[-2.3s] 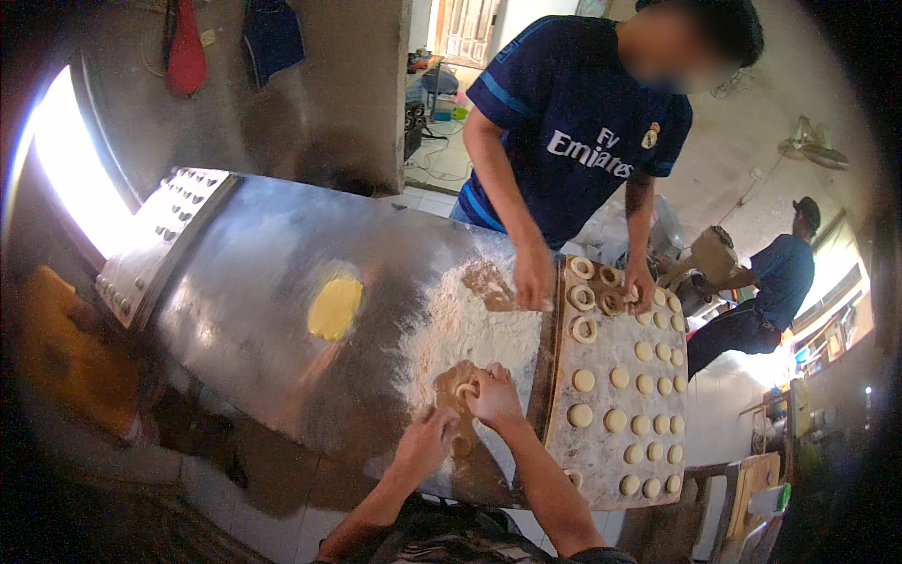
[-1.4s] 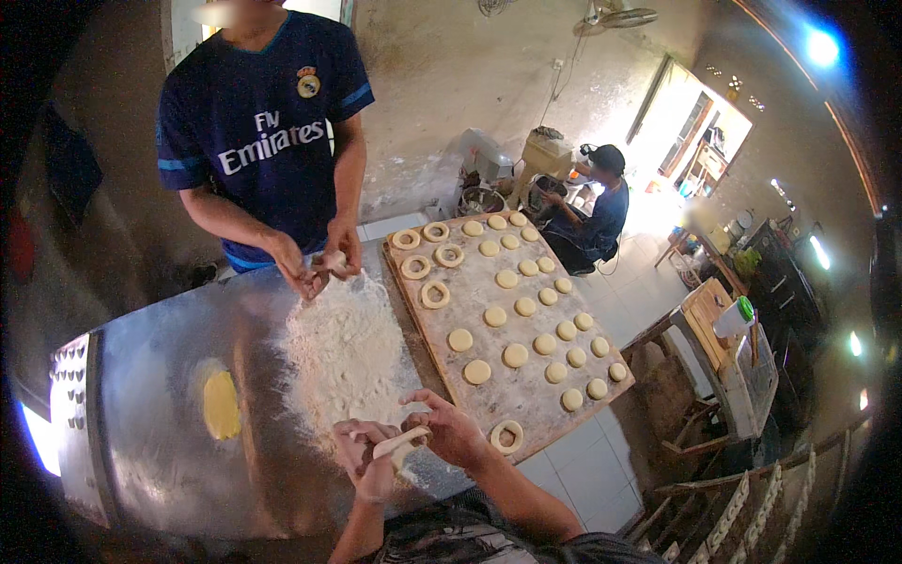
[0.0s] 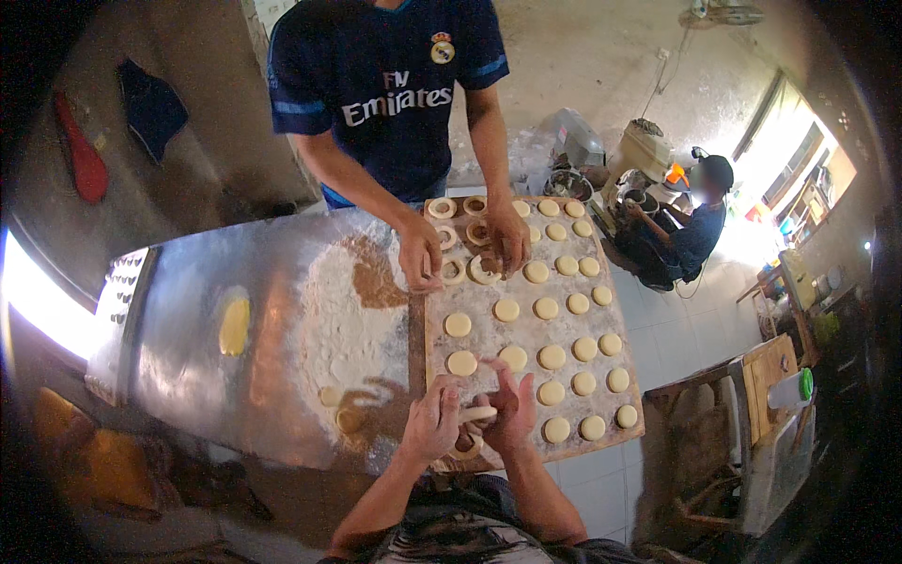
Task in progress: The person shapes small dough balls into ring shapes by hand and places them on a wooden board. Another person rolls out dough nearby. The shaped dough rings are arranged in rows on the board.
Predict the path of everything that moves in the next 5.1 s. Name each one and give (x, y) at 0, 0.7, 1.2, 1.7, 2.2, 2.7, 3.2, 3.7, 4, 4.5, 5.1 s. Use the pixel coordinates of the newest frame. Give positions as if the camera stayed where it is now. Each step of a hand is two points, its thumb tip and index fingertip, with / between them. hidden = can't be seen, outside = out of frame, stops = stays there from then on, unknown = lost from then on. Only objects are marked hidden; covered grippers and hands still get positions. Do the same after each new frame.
dough piece shaped into a ring: (476, 413) (462, 387) (461, 387) (459, 395) stops
small round dough piece: (462, 364) (462, 364) (462, 364) (426, 331) (320, 340) stops
dough piece shaped into a ring: (513, 357) (513, 357) (513, 357) (460, 325) (344, 345) (345, 339) (389, 356) (476, 370) (521, 377) (534, 377) (519, 384)
left hand: (455, 389)/(458, 384) (460, 399)/(449, 348) (458, 393)/(450, 353) (433, 338)/(432, 317) (349, 354)/(345, 344) (357, 341)/(352, 323) (401, 348)/(401, 337) (469, 347)/(469, 344) (506, 346)/(506, 345) (532, 355)/(517, 322) (512, 394)/(508, 342)
right hand: (507, 387)/(464, 358) (468, 396)/(495, 356) (471, 398)/(495, 362) (455, 347)/(465, 334) (356, 356)/(367, 344) (367, 353)/(374, 321) (404, 340)/(416, 309) (500, 352)/(499, 333) (531, 370)/(534, 340) (536, 356)/(559, 337) (519, 395)/(554, 363)

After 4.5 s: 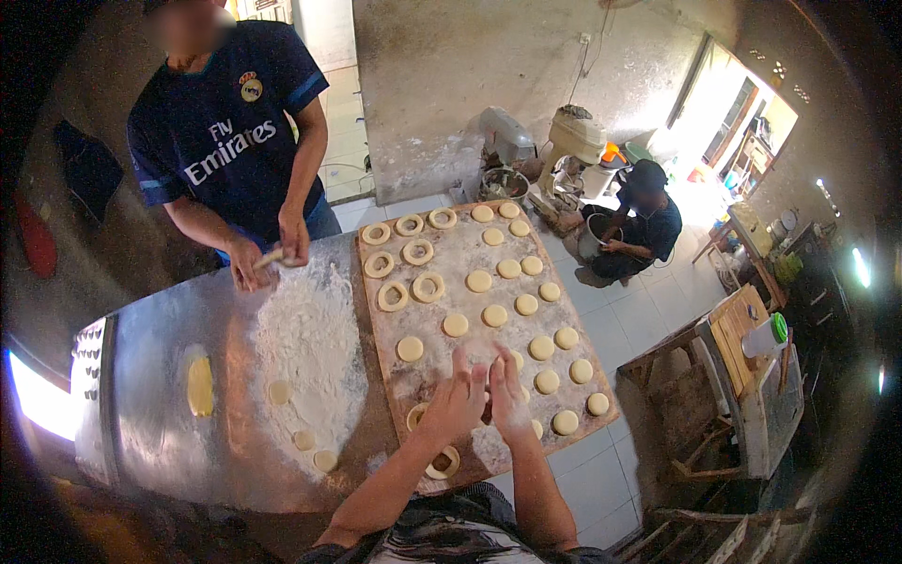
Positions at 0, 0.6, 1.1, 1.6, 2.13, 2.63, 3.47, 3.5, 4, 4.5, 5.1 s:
dough piece shaped into a ring: (488, 391) (477, 398) (469, 408) stops
small round dough piece: (410, 348) (410, 348) (409, 356) (283, 388) hidden hidden (315, 414) stops
dough piece shaped into a ring: (514, 361) (514, 361) (481, 347) (314, 369) (286, 395) (270, 420) (380, 413) (377, 418) (414, 400) (418, 370) (406, 376)
left hand: (483, 368)/(463, 339) (474, 407)/(459, 358) (412, 357)/(403, 339) (303, 393)/(296, 391) (297, 406)/(287, 387) (256, 404)/(263, 392) (382, 406)/(382, 401) (387, 403)/(387, 399) (411, 377)/(410, 370) (420, 361)/(403, 337) (405, 382)/(391, 339)
right hand: (487, 368)/(507, 344) (482, 406)/(510, 369) (476, 354)/(487, 336) (319, 367)/(324, 355) (302, 387)/(306, 347) (304, 384)/(297, 377) (389, 422)/(392, 378) (380, 425)/(393, 376) (443, 366)/(424, 348) (428, 349)/(426, 323) (417, 373)/(429, 329)

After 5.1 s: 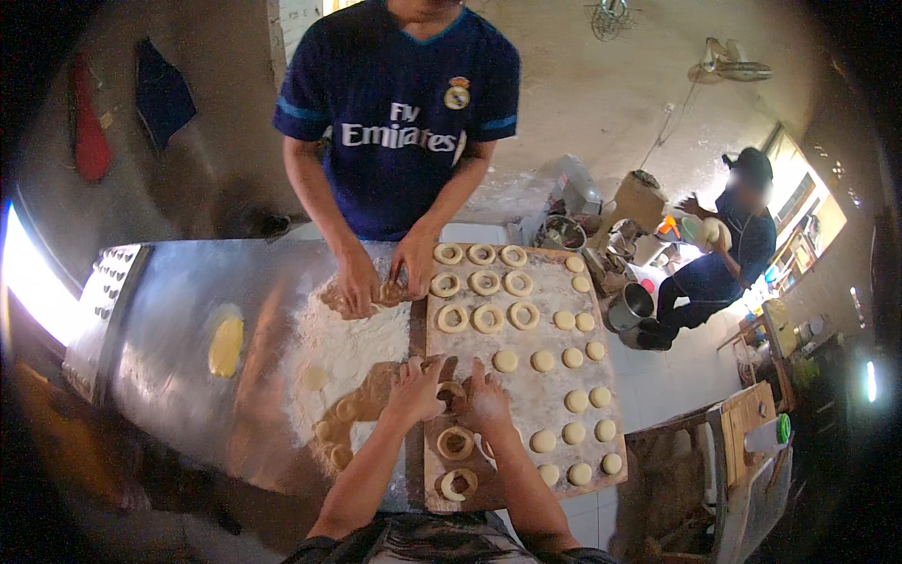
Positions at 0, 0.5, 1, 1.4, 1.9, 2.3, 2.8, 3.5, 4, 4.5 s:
small round dough piece: (505, 361) (511, 360) (348, 374) (344, 376) (339, 379) stops
dough piece shaped into a ring: (543, 441) (543, 441) (387, 371) (354, 364) (363, 389) (389, 409) (441, 408) (488, 401) stops
left hand: (441, 401)/(438, 357) (516, 363)/(513, 343) (362, 391)/(363, 375) (349, 372)/(344, 363) (356, 391)/(357, 378) (380, 395)/(380, 386) (446, 391)/(449, 392) (496, 353)/(467, 335) (489, 396)/(485, 366) (559, 488)/(559, 481)
right hand: (455, 395)/(478, 357) (556, 442)/(567, 443) (389, 371)/(390, 357) (361, 368)/(370, 358) (370, 395)/(369, 372) (391, 390)/(394, 361) (444, 396)/(452, 369) (506, 368)/(540, 353) (535, 412)/(550, 394) (570, 468)/(582, 460)

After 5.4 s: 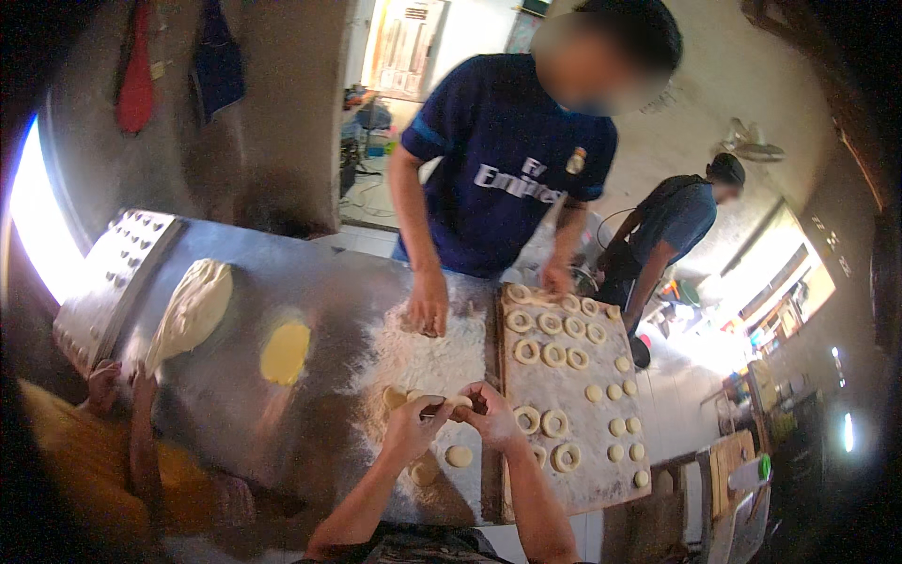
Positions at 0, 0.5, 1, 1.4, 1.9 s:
dough piece shaped into a ring: (454, 403) (455, 418) (518, 453) (581, 482) (595, 491)
left hand: (451, 410)/(444, 401) (449, 414)/(443, 395) (482, 418)/(482, 408) (567, 452)/(561, 443) (591, 460)/(575, 446)
right hand: (454, 411)/(460, 397) (455, 426)/(449, 402) (517, 426)/(502, 396) (575, 464)/(567, 441) (607, 452)/(580, 445)

